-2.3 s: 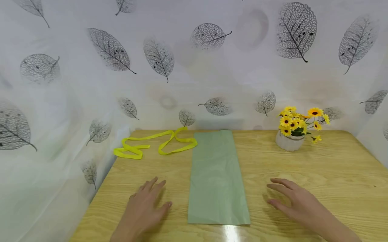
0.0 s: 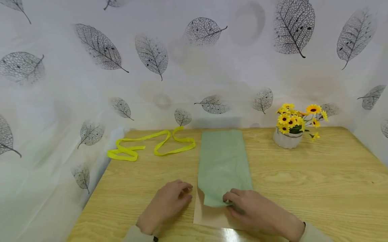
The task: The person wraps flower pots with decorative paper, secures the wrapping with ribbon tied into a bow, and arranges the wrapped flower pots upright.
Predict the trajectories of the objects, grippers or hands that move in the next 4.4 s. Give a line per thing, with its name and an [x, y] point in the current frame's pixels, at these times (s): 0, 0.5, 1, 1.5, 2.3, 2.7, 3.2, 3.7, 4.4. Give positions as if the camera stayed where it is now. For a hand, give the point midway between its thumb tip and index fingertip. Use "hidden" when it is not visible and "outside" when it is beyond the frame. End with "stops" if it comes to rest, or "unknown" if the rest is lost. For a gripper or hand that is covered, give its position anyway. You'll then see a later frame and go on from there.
green and tan wrapping paper: [224, 173] [223, 173] [223, 173] [226, 173] [238, 171] [242, 171] [239, 172] [239, 173] [234, 173]
left hand: [192, 195] [200, 206] [198, 206] [196, 205] [196, 207] [197, 203] [192, 207] [192, 207] [188, 205]
right hand: [224, 209] [230, 198] [246, 172] [258, 172] [290, 184] [301, 189] [303, 197] [305, 212] [297, 210]

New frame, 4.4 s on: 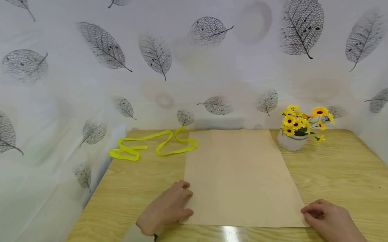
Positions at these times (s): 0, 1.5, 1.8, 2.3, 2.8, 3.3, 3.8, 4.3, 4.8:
white pot of yellow flowers: [296, 131] [296, 131] [296, 130] [295, 130] [291, 132] [283, 133] [263, 137] [247, 141] [229, 145]
left hand: [191, 207] [200, 196] [200, 196] [201, 196] [201, 196] [207, 187] [223, 173] [223, 159] [217, 158]
right hand: [301, 214] [297, 134] [293, 131] [293, 134] [291, 138] [280, 137] [261, 142] [247, 147] [230, 148]

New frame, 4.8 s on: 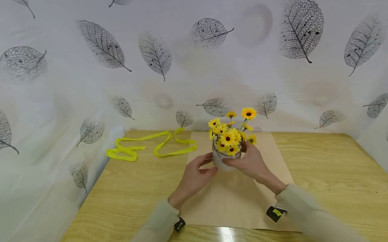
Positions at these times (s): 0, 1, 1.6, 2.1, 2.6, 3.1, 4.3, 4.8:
green and tan wrapping paper: [239, 177] [242, 178] [250, 178] stops
white pot of yellow flowers: [228, 147] [228, 137] [224, 143] [226, 147] [229, 150] stops
left hand: [216, 160] [201, 189] [207, 189] [203, 195] [202, 193] [200, 191] [206, 178] [220, 156]
right hand: [229, 150] [227, 142] [226, 147] [228, 150] [232, 152] [235, 153] [267, 185] [267, 185]

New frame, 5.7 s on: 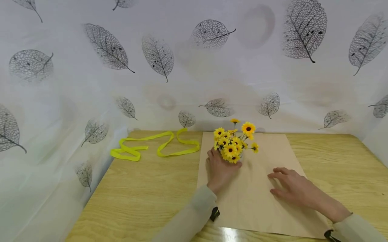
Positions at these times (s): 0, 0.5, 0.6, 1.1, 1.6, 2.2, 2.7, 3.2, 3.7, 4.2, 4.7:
white pot of yellow flowers: [230, 150] [228, 149] [226, 147] [224, 146] [223, 145] [223, 148] [222, 151] [219, 154] [217, 154] [217, 156] [217, 158]
left hand: [230, 155] [229, 154] [228, 154] [226, 152] [226, 148] [229, 150] [228, 151] [223, 153] [221, 155] [222, 160] [222, 168]
right hand: [269, 186] [261, 173] [257, 168] [239, 156] [238, 153] [241, 150] [238, 151] [235, 150] [232, 150] [231, 153] [232, 157]

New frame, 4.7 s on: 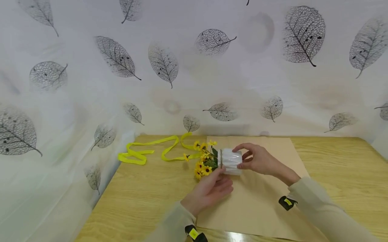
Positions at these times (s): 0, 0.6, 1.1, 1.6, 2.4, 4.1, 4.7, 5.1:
green and tan wrapping paper: [255, 184] [255, 184] [255, 184] [255, 184] [255, 184] hidden [253, 177] [243, 178]
white pot of yellow flowers: [220, 161] [223, 161] [223, 161] [223, 162] [219, 162] [228, 161] [227, 160] [218, 163]
left hand: [225, 171] [226, 165] [228, 162] [228, 163] [227, 164] [231, 163] [230, 158] [221, 137]
right hand: [235, 160] [235, 161] [235, 162] [239, 161] [300, 177] unknown

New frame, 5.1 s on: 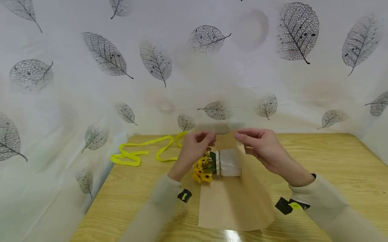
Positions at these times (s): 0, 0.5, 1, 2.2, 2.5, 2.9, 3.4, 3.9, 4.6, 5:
green and tan wrapping paper: [239, 178] [233, 179] [226, 170] [222, 172] [221, 172] [220, 174] [217, 171] [222, 155] [229, 154] [230, 155]
white pot of yellow flowers: [218, 164] [218, 164] [218, 164] hidden hidden hidden [198, 147] [213, 135] [237, 129] [241, 129]
left hand: [216, 136] [217, 135] [203, 144] [201, 146] [200, 147] [205, 147] [234, 175] [228, 173] [220, 164] [227, 162]
right hand: [236, 135] [225, 139] [233, 153] [242, 167] [238, 156] [235, 157] [234, 159] [234, 162] [239, 164] [242, 162]

